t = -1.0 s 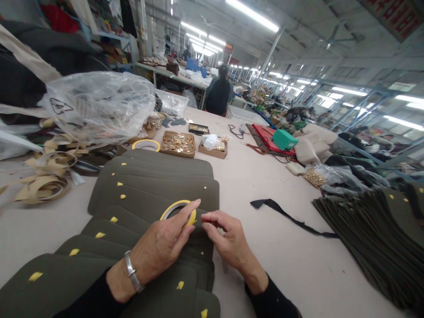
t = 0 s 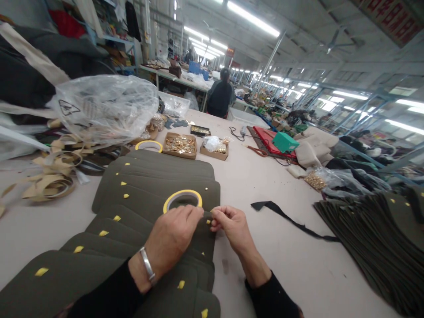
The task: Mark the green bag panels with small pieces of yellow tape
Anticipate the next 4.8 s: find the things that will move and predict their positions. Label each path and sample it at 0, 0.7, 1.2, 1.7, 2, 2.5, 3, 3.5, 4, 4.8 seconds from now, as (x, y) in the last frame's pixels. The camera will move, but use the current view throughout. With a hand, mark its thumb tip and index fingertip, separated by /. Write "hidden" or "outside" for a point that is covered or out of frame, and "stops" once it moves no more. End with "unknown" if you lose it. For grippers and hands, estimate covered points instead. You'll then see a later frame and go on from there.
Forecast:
yellow tape roll: (183, 204) (173, 200) (173, 201) (172, 201) (172, 202) (181, 207) (180, 210) (181, 207) (174, 209) (173, 208)
left hand: (197, 220)/(199, 223) (188, 212)/(190, 215) (188, 213)/(190, 215) (187, 213)/(191, 215) (186, 215)/(190, 217) (191, 220)/(201, 198) (193, 220)/(197, 224) (194, 221)/(195, 227) (186, 223)/(191, 225) (192, 221)/(191, 224)
right hand: (213, 210)/(212, 214) (209, 216)/(208, 222) (213, 214)/(211, 207) (206, 214)/(204, 218) (205, 227)/(202, 233) (207, 218)/(201, 213) (207, 222)/(203, 226) (208, 206)/(208, 210) (207, 203)/(204, 207) (206, 206)/(204, 208)

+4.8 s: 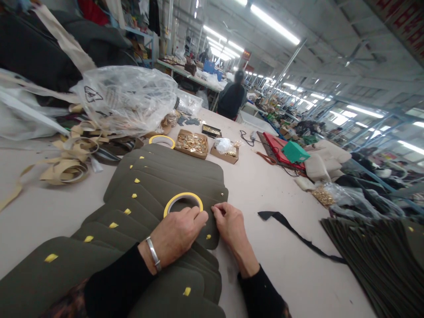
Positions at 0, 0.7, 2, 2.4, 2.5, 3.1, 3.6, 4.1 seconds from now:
yellow tape roll: (184, 208) (190, 207) (194, 205) (193, 204) (192, 204) (197, 203) (201, 209) (197, 211)
left hand: (202, 224)/(201, 227) (204, 221)/(213, 202) (202, 223)/(207, 226) (202, 222)/(206, 224) (202, 222)/(206, 224) (208, 220)/(214, 218) (211, 225)/(222, 207) (209, 224)/(210, 231)
right hand: (215, 209)/(212, 211) (214, 221)/(208, 218) (221, 224)/(217, 228) (225, 227)/(220, 229) (224, 228)/(218, 230) (219, 241)/(216, 252) (224, 227)/(217, 223) (222, 227)/(217, 228)

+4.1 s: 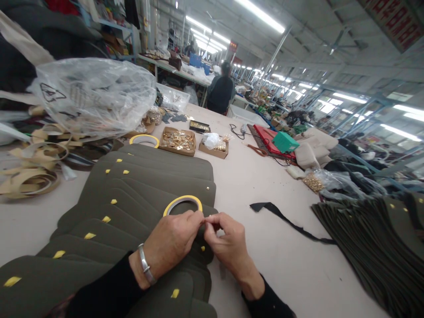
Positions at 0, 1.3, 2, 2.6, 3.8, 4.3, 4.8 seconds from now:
yellow tape roll: (183, 210) (180, 209) (178, 210) (175, 215) (152, 193) outside outside
fanned stack of green bag panels: (129, 233) (129, 233) (129, 233) (129, 233) (129, 233) (135, 265) (135, 247)
left hand: (196, 223)/(199, 229) (193, 226)/(196, 229) (190, 226)/(194, 229) (192, 229)/(194, 233) (162, 204)/(168, 202) (41, 232)/(49, 226) (8, 258)/(21, 239)
right hand: (211, 224)/(205, 226) (212, 217)/(212, 220) (218, 213)/(217, 208) (210, 221)/(208, 224) (213, 218)/(213, 208) outside (196, 296)/(186, 285)

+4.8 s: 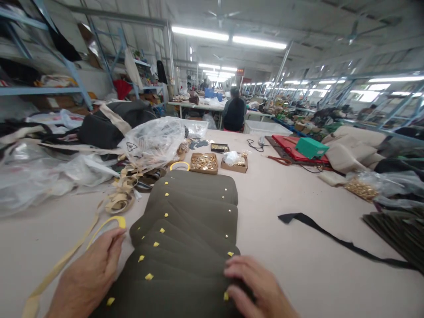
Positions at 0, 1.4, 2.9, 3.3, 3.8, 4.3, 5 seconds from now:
yellow tape roll: (106, 232) (216, 218) (215, 228) (214, 227) (213, 226) (216, 223) (222, 226)
left hand: (121, 244)/(126, 234) (219, 224)/(225, 210) (225, 245)/(229, 248) (226, 245)/(229, 248) (224, 241)/(228, 245) (226, 240)/(230, 245) (234, 245)/(241, 234)
right hand: (232, 289)/(223, 277) (249, 219)/(245, 219) (244, 242)/(244, 248) (245, 244)/(242, 248) (244, 245)/(239, 248) (245, 259)/(244, 270) (242, 246)/(236, 247)

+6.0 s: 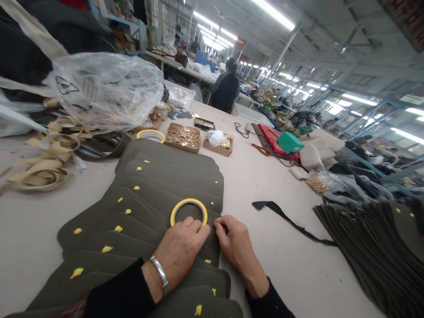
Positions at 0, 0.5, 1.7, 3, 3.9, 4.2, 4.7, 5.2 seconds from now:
yellow tape roll: (189, 215) (187, 214) (193, 215) (180, 208) (178, 209) (185, 209) (190, 212) (189, 210)
fanned stack of green bag panels: (146, 232) (146, 232) (146, 232) (146, 232) (133, 233) (134, 232) (139, 234) (139, 234)
left hand: (199, 235)/(203, 240) (195, 234)/(200, 239) (204, 233)/(211, 231) (193, 225)/(195, 229) (190, 228)/(195, 231) (194, 228)/(199, 232) (199, 231)/(212, 214) (198, 229)/(208, 215)
right hand: (219, 224)/(215, 228) (221, 227)/(216, 229) (216, 235)/(210, 239) (211, 234)/(208, 238) (209, 234)/(205, 238) (216, 247)/(213, 257) (212, 235)/(204, 235) (219, 231)/(214, 229)

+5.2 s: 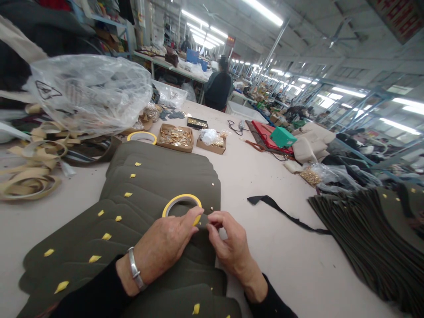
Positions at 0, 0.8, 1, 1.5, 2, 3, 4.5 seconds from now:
yellow tape roll: (182, 209) (179, 218) (183, 219) (180, 215) (180, 215) (184, 212) (185, 204)
left hand: (192, 227)/(202, 213) (193, 230)/(194, 237) (200, 238)/(200, 248) (188, 237)/(195, 241) (186, 235)/(195, 239) (198, 229)/(206, 208) (196, 222)/(198, 225)
right hand: (212, 228)/(207, 226) (208, 234)/(202, 237) (213, 224)/(212, 228) (213, 226)/(210, 230) (217, 224)/(215, 220) (215, 226)/(208, 221) (214, 210)/(212, 209)

